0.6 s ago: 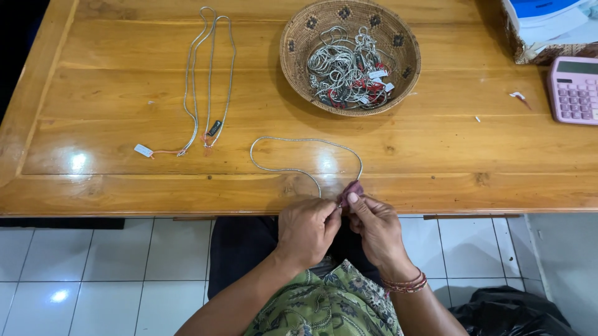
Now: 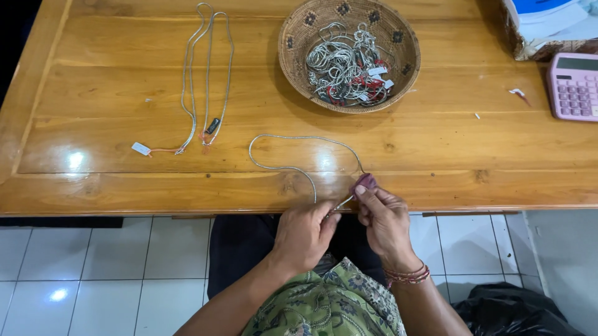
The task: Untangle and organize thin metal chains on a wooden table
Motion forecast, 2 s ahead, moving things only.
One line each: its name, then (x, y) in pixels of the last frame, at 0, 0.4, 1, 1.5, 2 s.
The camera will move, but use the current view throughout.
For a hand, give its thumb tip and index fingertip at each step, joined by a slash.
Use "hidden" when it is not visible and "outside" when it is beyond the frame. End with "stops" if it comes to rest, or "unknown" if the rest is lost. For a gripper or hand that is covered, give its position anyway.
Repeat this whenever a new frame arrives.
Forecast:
thin silver chain: (308, 164) (308, 165) (309, 166) (306, 171) (302, 176)
small maroon polishing cloth: (365, 184) (349, 194) (345, 201) (360, 192) (344, 210)
left hand: (337, 217)/(340, 211) (342, 212)/(334, 222) (335, 216)/(337, 228) (338, 226)/(341, 231) (334, 243)/(318, 258)
right hand: (358, 187)/(360, 200) (342, 201)/(341, 214) (342, 211)/(339, 218) (356, 202)/(353, 204) (344, 221)/(338, 223)

